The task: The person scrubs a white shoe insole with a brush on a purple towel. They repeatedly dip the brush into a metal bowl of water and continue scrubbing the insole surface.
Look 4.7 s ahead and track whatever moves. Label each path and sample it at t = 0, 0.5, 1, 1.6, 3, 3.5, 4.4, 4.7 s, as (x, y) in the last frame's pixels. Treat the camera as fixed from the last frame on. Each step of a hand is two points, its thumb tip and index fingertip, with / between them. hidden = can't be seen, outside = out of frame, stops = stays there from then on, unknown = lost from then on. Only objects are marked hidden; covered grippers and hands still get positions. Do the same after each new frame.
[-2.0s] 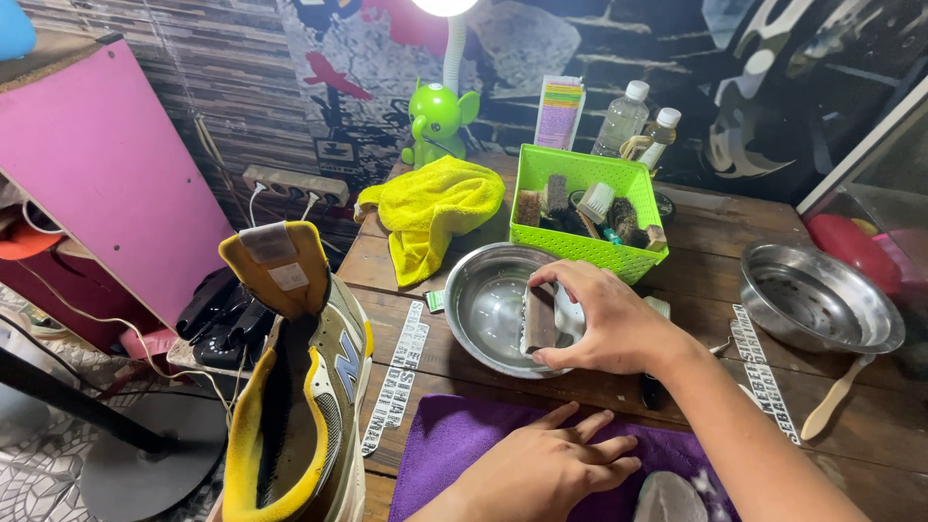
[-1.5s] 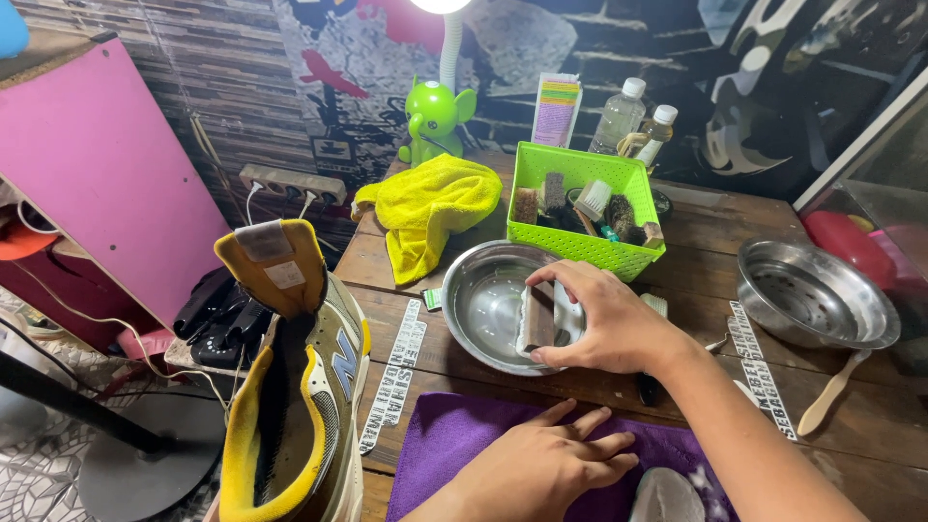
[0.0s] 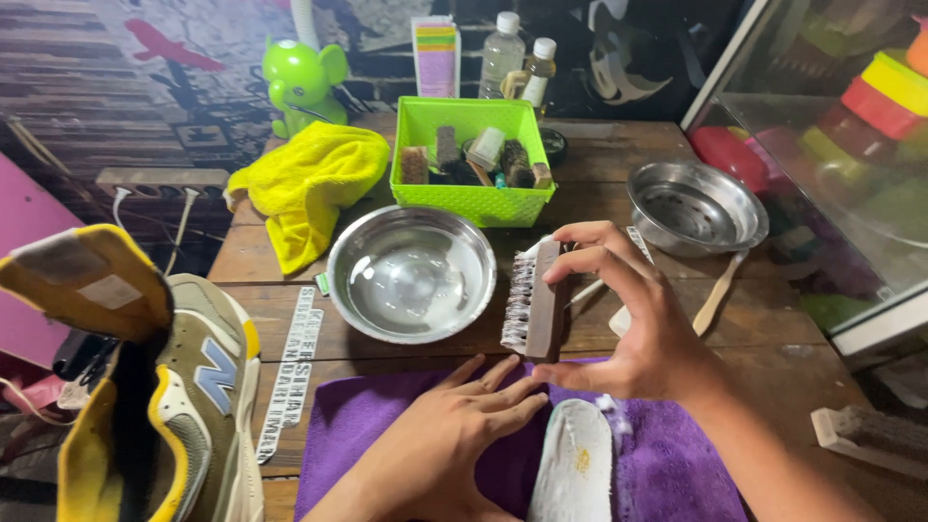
wooden scrub brush: (535, 300) (614, 438) (592, 459) (586, 459) outside (563, 479) (569, 474) (570, 472)
right hand: (535, 374)/(550, 285) (634, 517)/(613, 418) outside/(572, 435) (571, 514)/(572, 428) outside/(538, 489) outside/(547, 456) outside/(553, 458) outside/(552, 452)

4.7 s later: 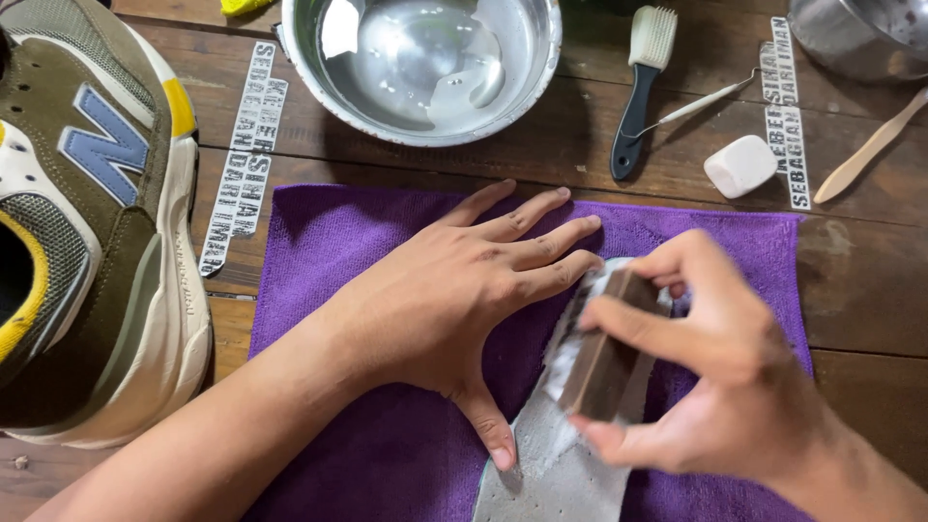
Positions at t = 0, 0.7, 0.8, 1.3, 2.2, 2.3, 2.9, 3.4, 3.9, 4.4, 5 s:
wooden scrub brush: (602, 348) (588, 348) (610, 326) (553, 447) (606, 346) (570, 423) (596, 350) (549, 451) (592, 375) (551, 458) (620, 354)
right hand: (569, 411)/(586, 322) (576, 426)/(577, 322) (571, 404)/(592, 309) (593, 520)/(533, 410) (565, 423)/(589, 333) (546, 428)/(576, 352) (556, 431)/(581, 337) (540, 448)/(536, 394) (558, 446)/(573, 351) (540, 430)/(567, 379) (585, 426)/(614, 324)

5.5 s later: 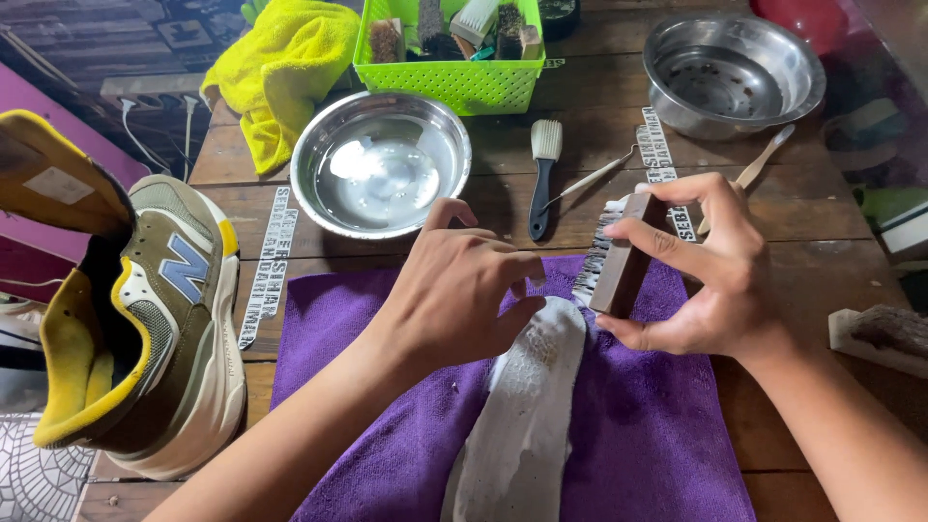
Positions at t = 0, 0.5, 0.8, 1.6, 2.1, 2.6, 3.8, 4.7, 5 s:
wooden scrub brush: (618, 255) (645, 254) (633, 265) (633, 268) (604, 287) (538, 347) (522, 360) (501, 345) (499, 348)
white shoe insole: (519, 428) (519, 426) (522, 422) (505, 388) (495, 384) (459, 364) stops
left hand: (533, 295)/(525, 302) (550, 294)/(544, 298) (563, 292)/(547, 298) (538, 228)/(539, 239) (468, 287)/(499, 288) (470, 331)/(488, 288) (472, 332)/(484, 290) (457, 334)/(487, 292) (459, 331)/(489, 290)
right hand: (597, 313)/(615, 226) (674, 295)/(627, 226) (675, 290)/(621, 227) (684, 285)/(616, 236) (636, 325)/(589, 253) (529, 403)/(523, 320) (501, 427)/(507, 336) (476, 412)/(485, 328) (480, 410)/(485, 329)

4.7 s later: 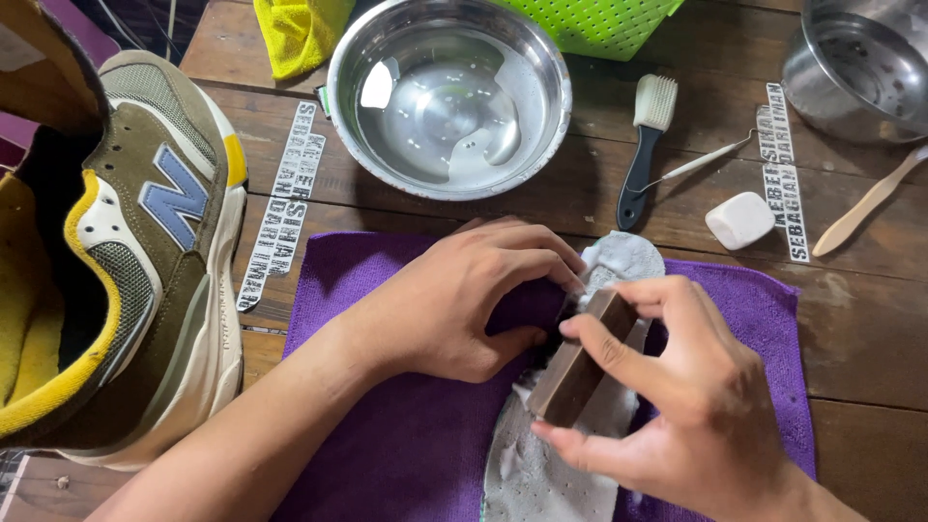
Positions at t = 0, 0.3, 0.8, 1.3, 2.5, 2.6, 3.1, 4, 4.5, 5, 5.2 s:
wooden scrub brush: (579, 360) (576, 362) (546, 419) (566, 371) (515, 458) (543, 407) (570, 355) (525, 426) (566, 350) (500, 453) (587, 332)
left hand: (527, 339)/(578, 295) (531, 336)/(580, 292) (501, 290)/(577, 294) (499, 293)/(578, 289) (517, 288)/(579, 290) (518, 292)/(578, 289) (503, 299)/(581, 286) (516, 298)/(577, 289) (515, 299)/(578, 287) (517, 295)/(577, 287) (517, 306)/(582, 286)
right hand: (532, 431)/(565, 338) (537, 429)/(566, 339) (543, 483)/(536, 376) (545, 444)/(555, 350) (515, 455)/(522, 389) (524, 446)/(540, 364) (531, 442)/(553, 342) (530, 481)/(519, 378) (527, 428)/(551, 334) outside/(505, 389) (550, 401)/(571, 321)

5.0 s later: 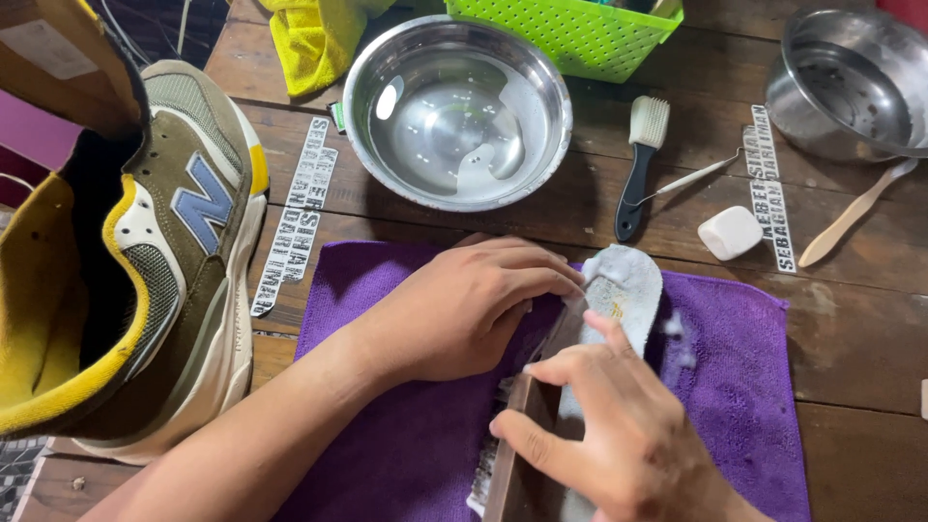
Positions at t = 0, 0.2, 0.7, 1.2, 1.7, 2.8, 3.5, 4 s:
wooden scrub brush: (510, 454) (589, 339) (529, 431) (577, 384) (587, 352) (594, 341) (579, 349) (556, 388)
right hand: (549, 519)/(513, 394) (554, 407)/(575, 329) (519, 430)/(549, 369) (560, 404)/(583, 330) (545, 421)/(572, 335) (557, 404)/(583, 326) (548, 420)/(563, 335) (523, 463)/(545, 368)

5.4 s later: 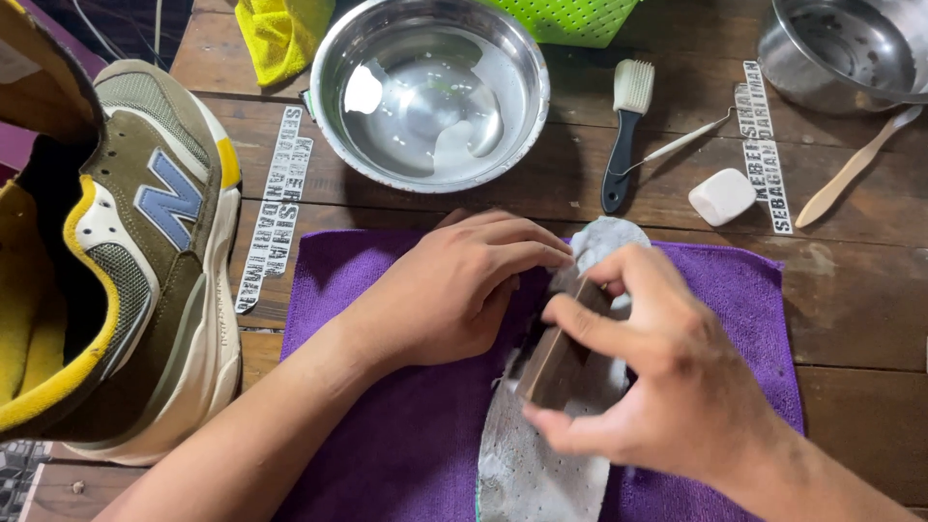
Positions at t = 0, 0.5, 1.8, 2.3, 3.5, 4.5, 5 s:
wooden scrub brush: (558, 342) (535, 389) (634, 333) (791, 285) (460, 87) (461, 95) (461, 98)
right hand: (529, 421)/(544, 330) (509, 465)/(528, 361) (651, 421)/(626, 305) (826, 383)/(824, 148) (509, 137)/(419, 41) (500, 152)/(417, 56) (501, 153)/(415, 56)

